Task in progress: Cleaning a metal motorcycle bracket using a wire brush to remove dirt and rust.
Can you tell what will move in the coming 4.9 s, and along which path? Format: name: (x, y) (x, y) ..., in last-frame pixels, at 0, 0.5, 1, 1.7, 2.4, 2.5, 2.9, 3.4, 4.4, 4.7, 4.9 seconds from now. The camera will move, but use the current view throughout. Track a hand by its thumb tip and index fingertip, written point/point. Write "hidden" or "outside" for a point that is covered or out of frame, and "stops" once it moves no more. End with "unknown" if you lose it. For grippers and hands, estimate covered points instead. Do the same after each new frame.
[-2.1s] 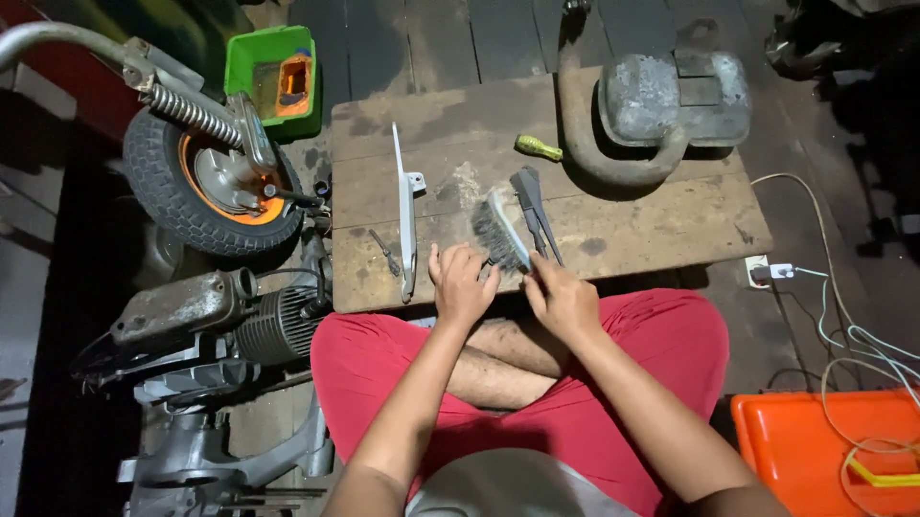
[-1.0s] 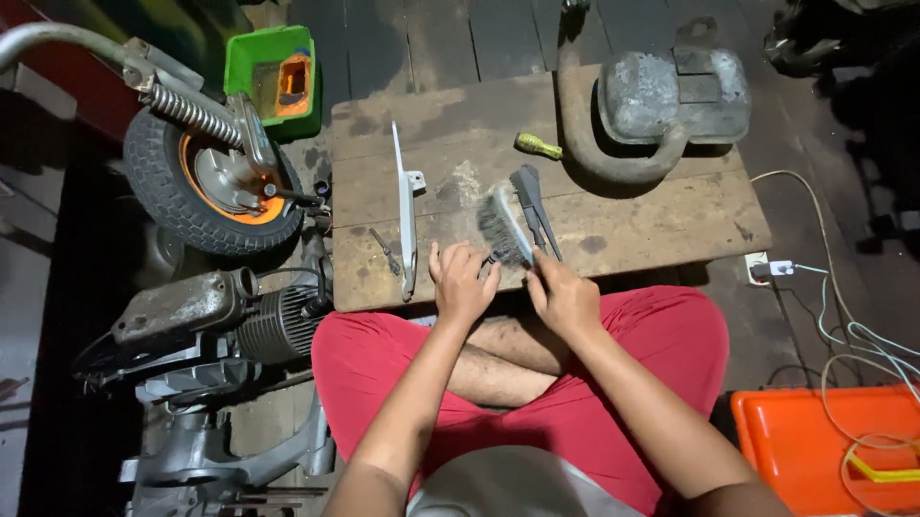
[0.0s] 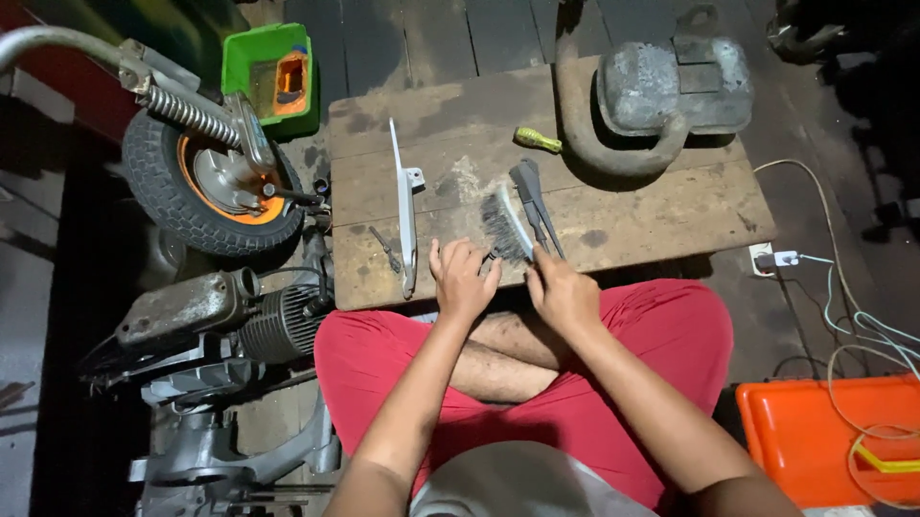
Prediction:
small metal bushing: (492, 254) (489, 255) (490, 255) (489, 255) (488, 253) (488, 253) (488, 256) (480, 254) (470, 221) (473, 232) (476, 230)
left hand: (497, 261)/(486, 256) (496, 260)/(485, 257) (497, 259)/(485, 255) (494, 259)/(486, 251) (493, 260)/(482, 251) (493, 259)/(483, 249) (494, 261)/(485, 248) (486, 260)/(479, 247) (474, 234)/(459, 216) (485, 239)/(466, 226) (487, 240)/(478, 218)

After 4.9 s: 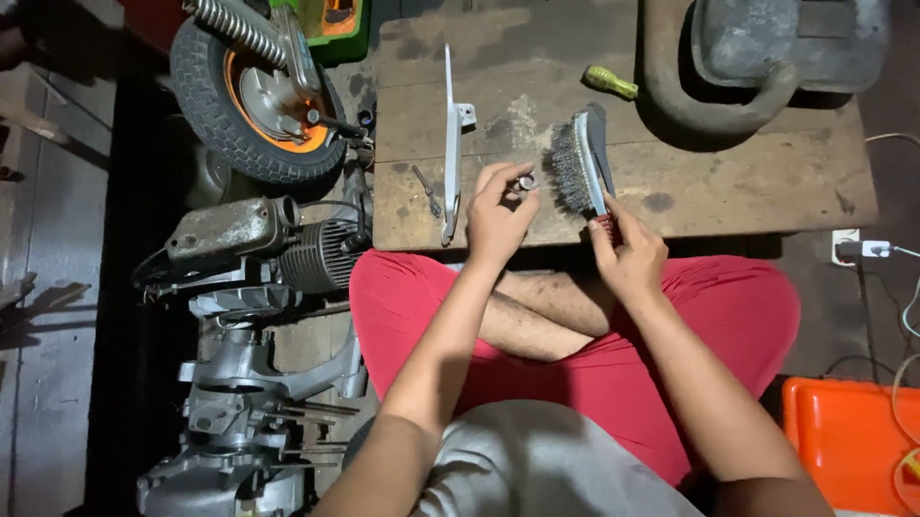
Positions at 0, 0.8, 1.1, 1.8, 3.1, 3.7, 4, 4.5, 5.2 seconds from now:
wire brush: (578, 168) (563, 173) (565, 171) (557, 177) (563, 176) (565, 174) (555, 180) stops
small metal bushing: (525, 182) (533, 204) stops
left hand: (536, 194)/(529, 169) (544, 212)/(528, 201) (545, 211)/(531, 199) (542, 213)/(531, 202) stops
right hand: (591, 225)/(604, 197) (579, 230)/(590, 204) (578, 230)/(590, 205) (572, 236)/(586, 210) (577, 231)/(590, 207) (578, 233)/(591, 210) (570, 235)/(584, 214) stops

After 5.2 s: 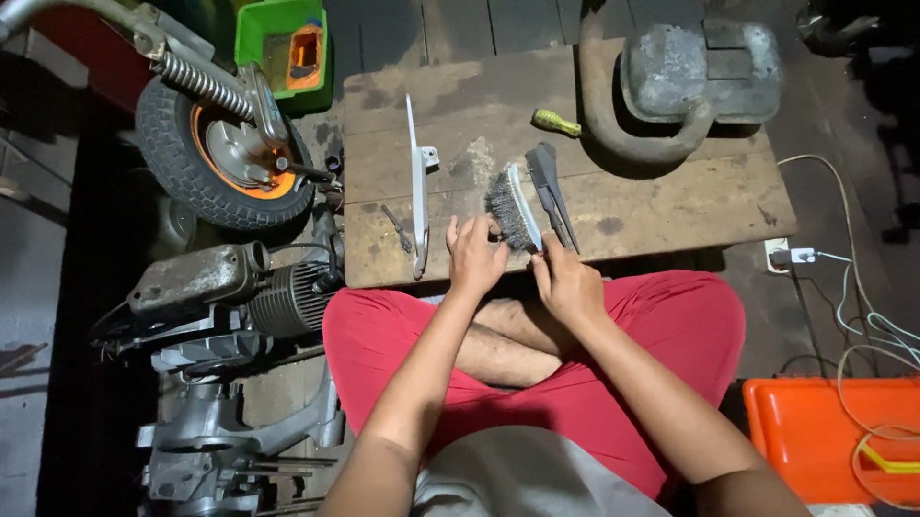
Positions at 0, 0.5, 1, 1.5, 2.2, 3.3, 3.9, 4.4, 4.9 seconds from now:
wire brush: (516, 208) (519, 210) (520, 210) (521, 210) (522, 209) (534, 202) (523, 205) (533, 204) (525, 206)

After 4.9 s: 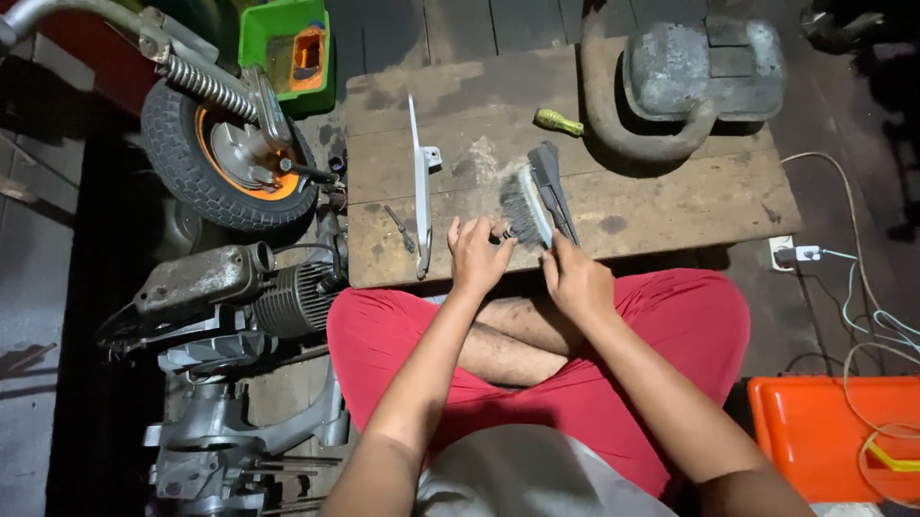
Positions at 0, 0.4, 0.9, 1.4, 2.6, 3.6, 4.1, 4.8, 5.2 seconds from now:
wire brush: (528, 207) (536, 201) (536, 205) (526, 206) (544, 195) (530, 203) (531, 201) (521, 206) (530, 201)
small metal bushing: (507, 234) (510, 232) (510, 232) (508, 234) (492, 211) (509, 235) stops
left hand: (514, 243)/(498, 238) (514, 244)/(498, 238) (513, 244)/(497, 239) (512, 243)/(497, 239) (495, 225)/(480, 225) (513, 245)/(500, 241) stops

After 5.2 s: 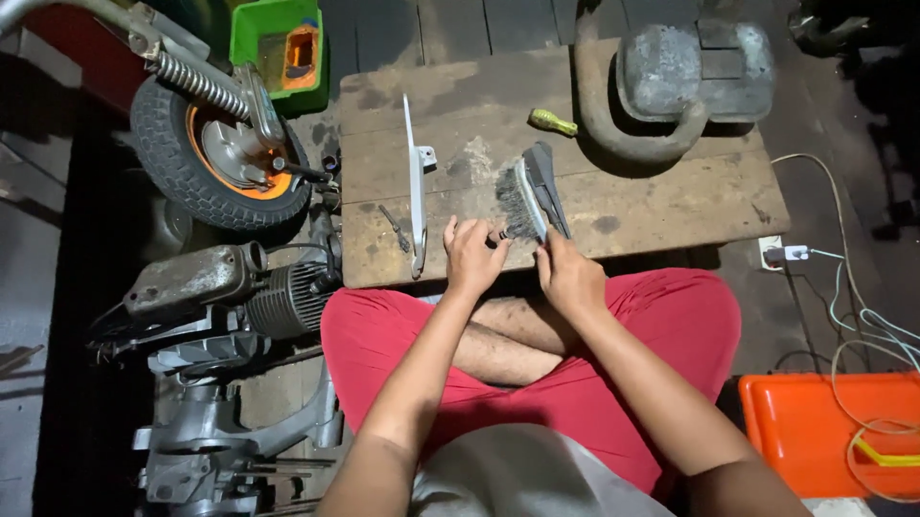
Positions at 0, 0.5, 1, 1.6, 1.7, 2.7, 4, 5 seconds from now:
small metal bushing: (499, 236) (498, 239) (500, 237) (500, 238) (500, 239) (480, 214) (498, 228) (499, 228)
left hand: (506, 242)/(493, 243) (506, 244)/(495, 244) (507, 245)/(495, 245) (508, 246)/(497, 244) (508, 246)/(496, 246) (485, 225)/(467, 212) (500, 235)/(503, 227) (504, 236)/(495, 222)

